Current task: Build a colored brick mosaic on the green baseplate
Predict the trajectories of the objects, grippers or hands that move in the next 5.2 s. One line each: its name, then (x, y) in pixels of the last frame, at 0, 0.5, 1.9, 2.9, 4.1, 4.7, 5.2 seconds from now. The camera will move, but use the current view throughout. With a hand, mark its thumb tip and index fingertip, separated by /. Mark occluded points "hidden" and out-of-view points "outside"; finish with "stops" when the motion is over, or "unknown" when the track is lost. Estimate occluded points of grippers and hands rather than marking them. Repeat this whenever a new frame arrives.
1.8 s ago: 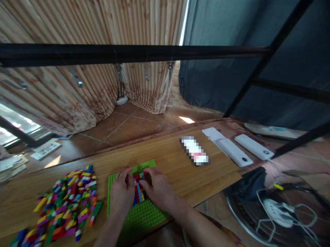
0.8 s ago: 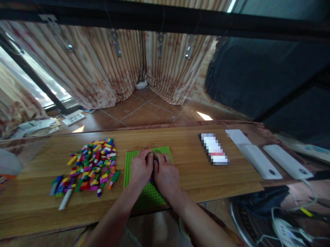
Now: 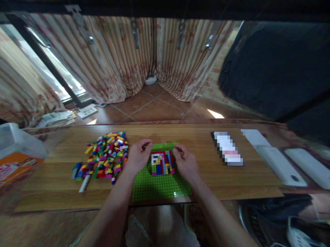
left hand: (151, 144)/(153, 144) (160, 161)/(158, 154) (161, 161)/(158, 156) (155, 164)/(159, 156) stops
right hand: (175, 149)/(173, 147) (168, 158)/(174, 167) (165, 158)/(172, 165) (170, 165)/(171, 166) (168, 165)/(172, 166) (163, 164)/(172, 166) (162, 164)/(172, 167)

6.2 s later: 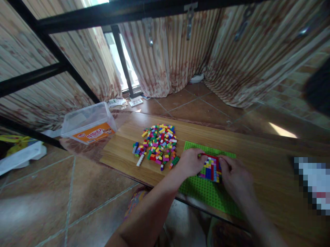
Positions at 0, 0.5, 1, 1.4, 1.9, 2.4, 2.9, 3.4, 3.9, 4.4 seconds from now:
left hand: (206, 156)/(208, 160) (204, 152)/(206, 160) (208, 157)/(205, 152) (210, 162)/(207, 156) (209, 160)/(208, 159) (210, 158)/(209, 160) (206, 151)/(206, 157) (206, 185)/(212, 147) (205, 179)/(214, 147) (206, 182)/(213, 145)
right hand: (222, 159)/(217, 159) (224, 157)/(217, 156) (222, 156)/(215, 156) (221, 156)/(214, 156) (220, 156)/(213, 156) (218, 155)/(212, 157) (220, 155)/(214, 154) (214, 187)/(217, 150) (211, 182)/(219, 147) (217, 187)/(222, 149)

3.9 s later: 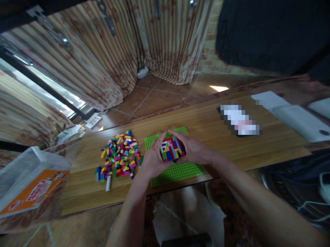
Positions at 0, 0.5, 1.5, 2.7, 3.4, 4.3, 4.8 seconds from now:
left hand: (172, 163)/(165, 133) (171, 166)/(163, 132) (161, 154)/(158, 139) (162, 150)/(162, 154) (155, 148)/(155, 153) (165, 145)/(162, 148) (103, 172)/(103, 177)
right hand: (177, 163)/(168, 131) (180, 165)/(170, 131) (177, 148)/(174, 133) (168, 144)/(181, 145) (180, 131)/(186, 144) (177, 137)/(181, 144) (177, 131)/(183, 140)

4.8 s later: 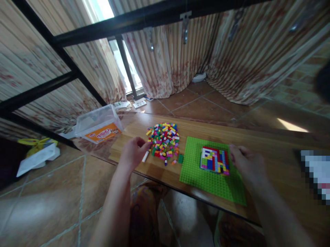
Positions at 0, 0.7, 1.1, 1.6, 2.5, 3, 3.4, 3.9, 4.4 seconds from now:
gray brick: hidden hidden (139, 146) (143, 140) (201, 142) (209, 147) stops
left hand: (150, 144)/(147, 148) (146, 154)/(143, 157) (142, 147)/(142, 147) (145, 139)/(145, 138) (199, 146)/(204, 143) (205, 149)/(214, 147) (206, 149)/(212, 143) (201, 145)/(204, 139) (205, 146)/(206, 140)
right hand: (230, 147)/(231, 158) (228, 147)/(228, 159) (230, 147)/(230, 160) (233, 147)/(233, 159) (235, 148)/(231, 157) (227, 147)/(222, 149) (213, 148)/(208, 146) (213, 148)/(208, 149) (212, 148)/(207, 149)

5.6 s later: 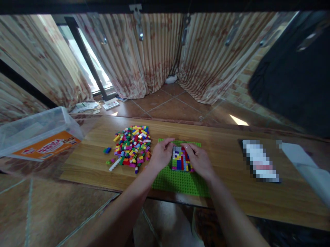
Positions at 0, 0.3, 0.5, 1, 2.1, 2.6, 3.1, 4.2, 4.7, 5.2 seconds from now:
small purple brick: hidden hidden hidden hidden hidden hidden hidden hidden (135, 135) (151, 136)
left hand: (172, 144)/(177, 140) (175, 146)/(177, 141) (175, 145)/(177, 140) (175, 146)/(177, 140) (165, 144)/(168, 141) (171, 150)/(177, 146) (172, 148)/(179, 147) (132, 143)/(136, 140) (132, 138)/(136, 135) (153, 138)/(153, 133)
right hand: (185, 145)/(179, 147) (181, 145)/(177, 150) (180, 145)/(177, 151) (179, 145)/(176, 151) (202, 145)/(196, 147) (193, 149)/(191, 153) (191, 150)/(190, 151) (189, 149)/(190, 149) (189, 148)/(188, 149) (191, 145)/(190, 144)

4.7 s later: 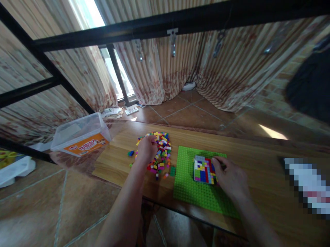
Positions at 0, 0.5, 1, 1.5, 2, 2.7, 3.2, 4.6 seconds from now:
small purple brick: (156, 141) (174, 143) (208, 158) (220, 155) (207, 158) (206, 158) (206, 157) (212, 156)
left hand: (154, 144)/(157, 140) (176, 145)/(175, 140) (209, 161)/(211, 153) (198, 151)/(200, 147) (188, 157)/(196, 154) (190, 160)/(199, 157) (190, 159)/(198, 157) (191, 156)/(197, 154)
right hand: (214, 159)/(212, 160) (218, 157)/(215, 155) (210, 161)/(207, 160) (222, 157)/(217, 156) (210, 157)/(205, 159) (208, 157)/(203, 159) (208, 158)/(203, 159) (215, 156)/(212, 157)

